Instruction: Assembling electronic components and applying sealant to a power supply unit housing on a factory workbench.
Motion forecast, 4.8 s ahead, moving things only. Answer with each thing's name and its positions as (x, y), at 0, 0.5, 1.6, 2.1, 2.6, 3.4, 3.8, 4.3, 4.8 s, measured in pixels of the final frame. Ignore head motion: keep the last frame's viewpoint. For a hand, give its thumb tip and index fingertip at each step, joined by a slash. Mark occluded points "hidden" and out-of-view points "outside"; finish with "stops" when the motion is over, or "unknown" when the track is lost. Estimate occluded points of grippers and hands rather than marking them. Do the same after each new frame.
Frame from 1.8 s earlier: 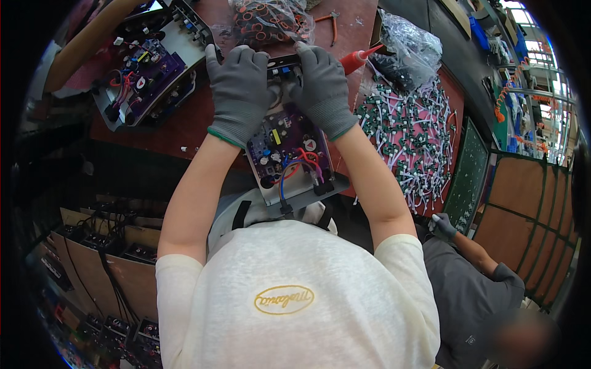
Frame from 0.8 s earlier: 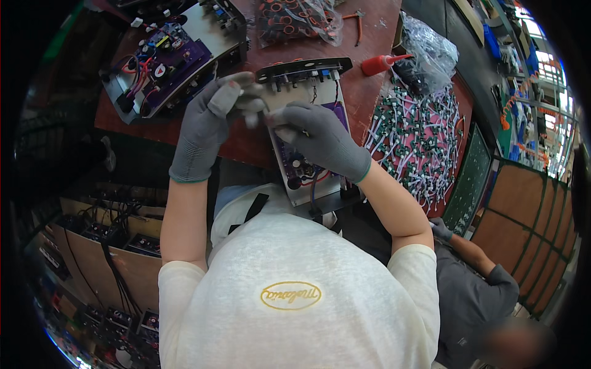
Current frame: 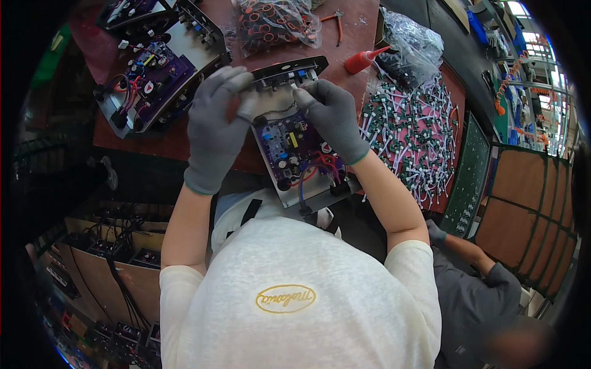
thin wire with white connector: (285, 107) (289, 95) hidden hidden hidden hidden (295, 95) stops
thin wire with white connector: hidden hidden (251, 117) (253, 112) (263, 105) (258, 104) (259, 104) hidden hidden
left hand: (249, 95)/(249, 72) (279, 87)/(273, 59) (242, 128)/(248, 118) (249, 118)/(249, 104) (237, 101)/(231, 73) (243, 100)/(248, 72) (246, 100)/(236, 80) (293, 107)/(282, 102) (290, 111)/(282, 109)
right hand: (295, 92)/(296, 92) (295, 85)/(300, 90) (259, 121)/(258, 109) (263, 118)/(264, 109) (264, 108)/(272, 112) (262, 107)/(272, 112) (303, 88)/(308, 89) (310, 92)/(313, 93) (286, 95)/(295, 94)

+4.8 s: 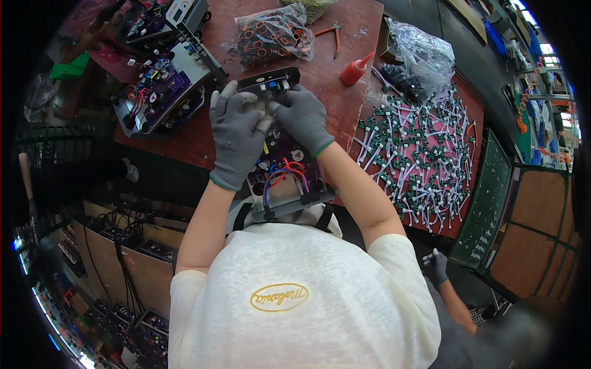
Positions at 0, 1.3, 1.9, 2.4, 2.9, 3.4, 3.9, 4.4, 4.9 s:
red sealant squeeze bottle: (353, 72) (508, 99) (411, 45) (320, 35) (311, 33) (305, 31) (302, 30) (305, 30) (336, 45)
right hand: (270, 106)/(282, 105) (500, 101)/(489, 65) (412, 41)/(394, 20) (280, 40)/(292, 34) (274, 37)/(284, 26) (269, 37)/(280, 23) (266, 36)/(276, 23) (271, 36)/(281, 23) (299, 42)/(309, 35)

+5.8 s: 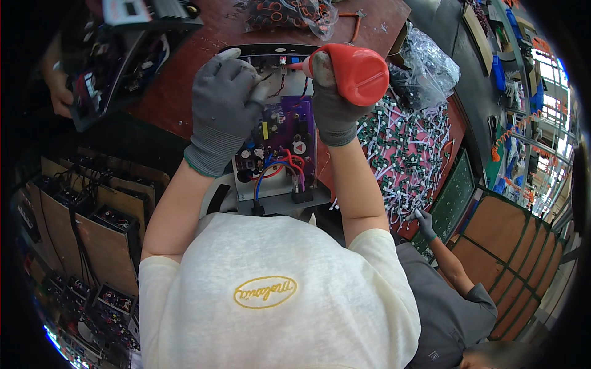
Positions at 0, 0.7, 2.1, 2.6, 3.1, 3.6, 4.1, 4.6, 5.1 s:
open power supply unit with purple circuit board: (275, 131) (274, 131) (218, 146) (215, 147) stops
red sealant squeeze bottle: (353, 73) (346, 76) (312, 75) (299, 57) (304, 56) stops
left hand: (262, 85)/(253, 78) (262, 84)/(252, 79) (155, 69)/(169, 78) (154, 71)/(168, 79) (151, 71)/(170, 73) stops
right hand: (317, 56)/(325, 55) (309, 66)/(322, 60) (297, 51)/(301, 45) (265, 39)/(285, 34) (272, 40)/(286, 35) (273, 42)/(286, 38) (289, 43)/(293, 39) (275, 39)/(284, 35) unknown

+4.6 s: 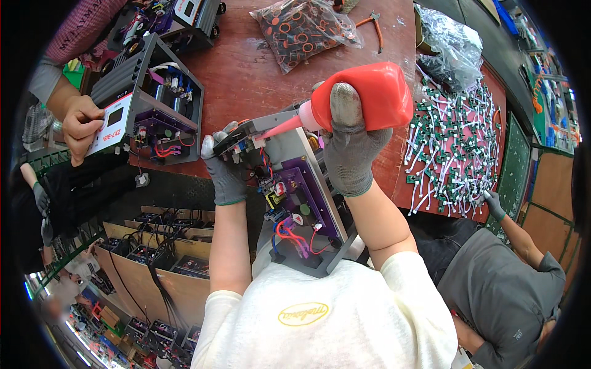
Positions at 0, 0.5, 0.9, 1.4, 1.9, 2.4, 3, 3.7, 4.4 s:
open power supply unit with purple circuit board: (290, 191) (290, 191) (290, 191) (312, 173) (343, 158) (347, 158) (370, 179) (433, 250) (412, 361)
red sealant squeeze bottle: (361, 99) (363, 103) (365, 106) (409, 79) (391, 69) (396, 80) stops
left hand: (204, 138)/(223, 135) (204, 138)/(223, 135) (205, 138)/(223, 136) (224, 116)/(251, 108) (272, 91)/(283, 85) (281, 103)/(288, 91) (331, 114)/(338, 100) (469, 213)/(471, 200) (269, 184)/(273, 169)

